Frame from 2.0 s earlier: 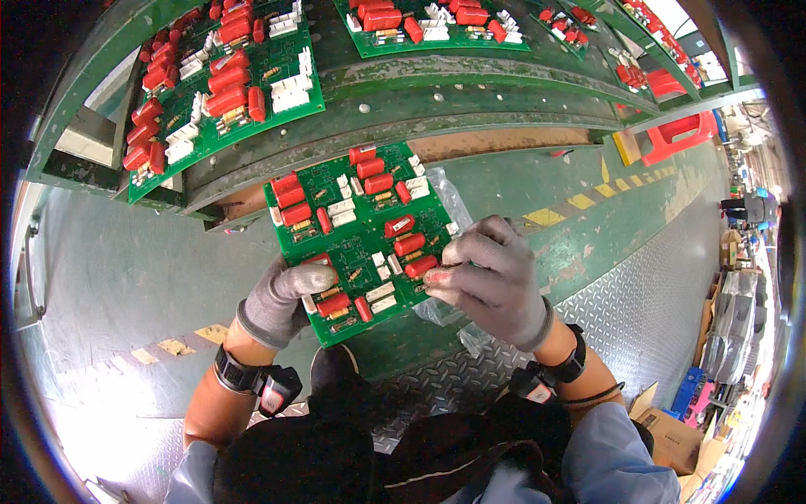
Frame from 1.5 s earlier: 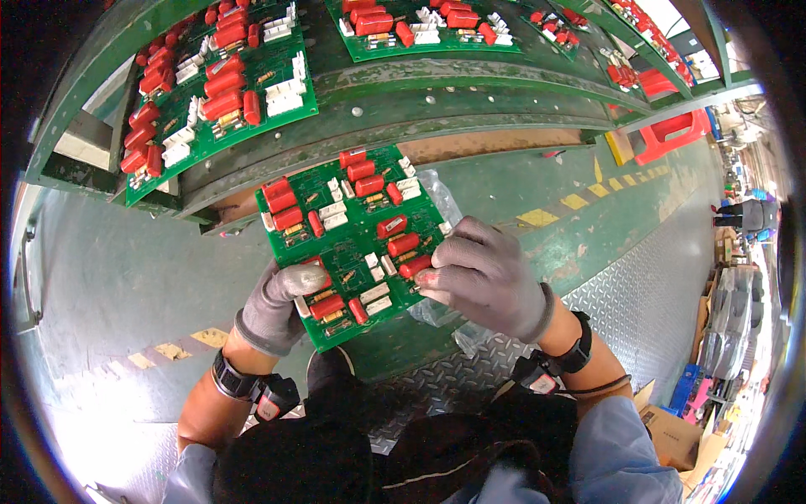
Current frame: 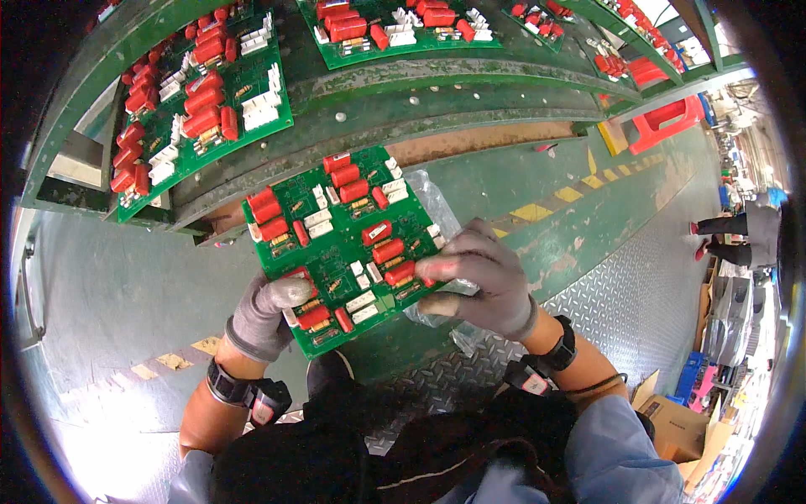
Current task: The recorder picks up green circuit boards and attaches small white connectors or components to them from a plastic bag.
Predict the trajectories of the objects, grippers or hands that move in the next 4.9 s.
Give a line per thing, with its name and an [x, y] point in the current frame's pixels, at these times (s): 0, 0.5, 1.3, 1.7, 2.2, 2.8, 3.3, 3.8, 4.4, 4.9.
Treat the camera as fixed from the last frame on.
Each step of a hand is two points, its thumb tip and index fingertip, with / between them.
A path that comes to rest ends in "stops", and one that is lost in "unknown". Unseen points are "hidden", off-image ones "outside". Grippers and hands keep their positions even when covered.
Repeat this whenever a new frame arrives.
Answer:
green circuit board with red capacitors and white connectors: [345, 249] [353, 257] [357, 250] [347, 215] [294, 267] [537, 194] [717, 117] outside outside outside
left hand: [302, 290]/[325, 241] [311, 293]/[351, 241] [285, 309]/[322, 253] [291, 326]/[288, 260] [277, 342]/[269, 285] [489, 266]/[442, 144] [549, 66]/[586, 45] [538, 14]/outside [575, 27]/outside outside
right hand: [428, 305]/[429, 279] [430, 308]/[422, 300] [438, 278]/[413, 252] [419, 257]/[399, 229] [375, 344]/[365, 304] [549, 296]/[535, 254] [719, 188]/[708, 159] outside outside outside

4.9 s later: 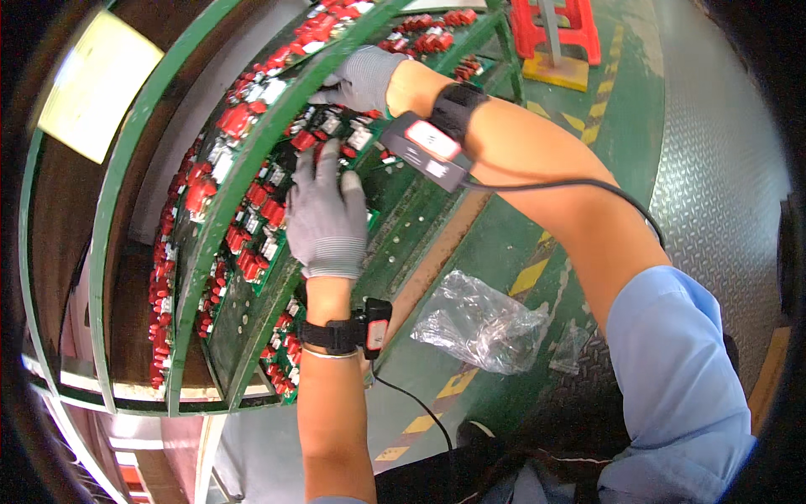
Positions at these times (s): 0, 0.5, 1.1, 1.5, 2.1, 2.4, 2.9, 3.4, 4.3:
green circuit board with red capacitors: hidden hidden [304, 231] [304, 231] [306, 213] [325, 208] [312, 264] [311, 303] hidden
green circuit board with red capacitors: hidden hidden [325, 171] [325, 171] [325, 171] [325, 171] [325, 171] [325, 171] [333, 153]
left hand: [342, 179]/[325, 148] [357, 175]/[324, 141] [313, 260]/[303, 258] [276, 233]/[282, 228] [304, 214]/[322, 220] [316, 226]/[324, 222] [319, 289]/[309, 273] [308, 301]/[291, 303] [328, 172]/[330, 174]
right hand: [312, 101]/[312, 90] [560, 179]/[532, 165] [558, 291]/[552, 287] [557, 295]/[551, 297] [562, 292]/[557, 294] [562, 289]/[557, 293] [561, 284]/[554, 287] [552, 283]/[548, 285] [553, 287]/[549, 295]

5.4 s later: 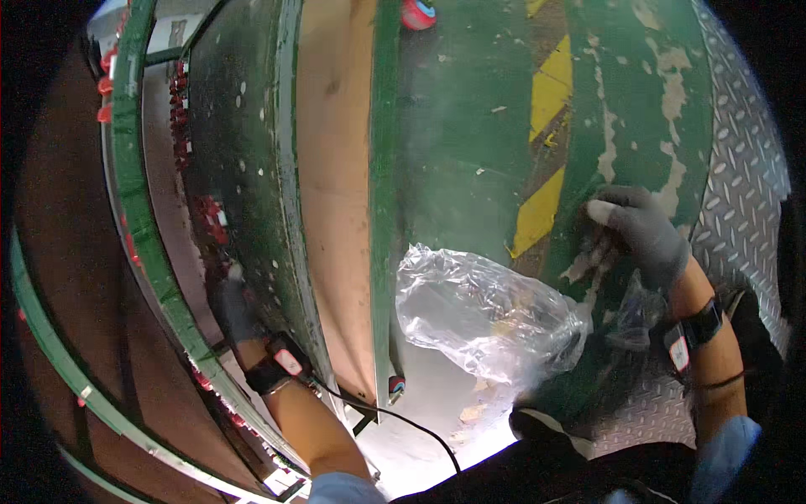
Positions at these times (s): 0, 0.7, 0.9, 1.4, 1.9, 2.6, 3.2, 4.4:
green circuit board with red capacitors: [212, 229] [246, 276] [285, 336] stops
green circuit board with red capacitors: [180, 145] [180, 145] [180, 145] [180, 145] [168, 159] [200, 166] [201, 117] [284, 111]
large clear plastic bag: [491, 315] [491, 315] [491, 315] [491, 315] [491, 315] [491, 315] [491, 315] [504, 275]
left hand: [232, 268]/[234, 262] [269, 331]/[258, 312] [252, 250]/[215, 240] [207, 167]/[200, 163] [192, 168]/[196, 164] [203, 172]/[200, 174] [218, 144]/[218, 135] [462, 379]/[468, 369]
right hand: [596, 207]/[590, 217] [579, 213]/[575, 211] [593, 139]/[596, 113] [585, 133]/[585, 96] [582, 134]/[582, 97] [584, 134]/[584, 97] [583, 128]/[583, 92] [527, 289]/[515, 262]

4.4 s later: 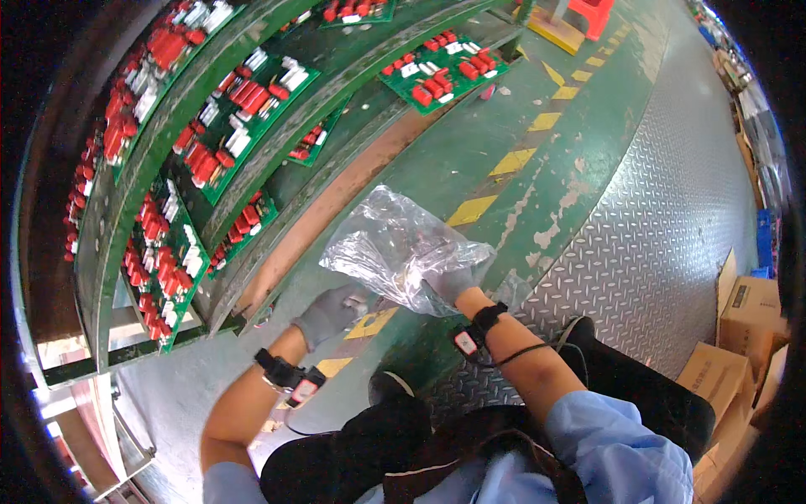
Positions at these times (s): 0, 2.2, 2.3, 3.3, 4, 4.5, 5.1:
green circuit board with red capacitors: [243, 229] [237, 227] [247, 251] [279, 258] [290, 252] stops
large clear plastic bag: [403, 252] [368, 266] [362, 272] [352, 306] [359, 308] [348, 304] [363, 288]
left hand: [354, 305]/[357, 303] [221, 262]/[197, 249] [245, 288]/[208, 279] [285, 311]/[294, 281] [304, 303]/[307, 278] [293, 302]/[299, 275] [285, 310]/[301, 272]
right hand: [413, 272]/[411, 251] [426, 280]/[420, 289] [407, 272]/[402, 286] [303, 278]/[308, 274] [316, 270]/[321, 264] [326, 281]/[314, 267] [396, 236]/[378, 223]

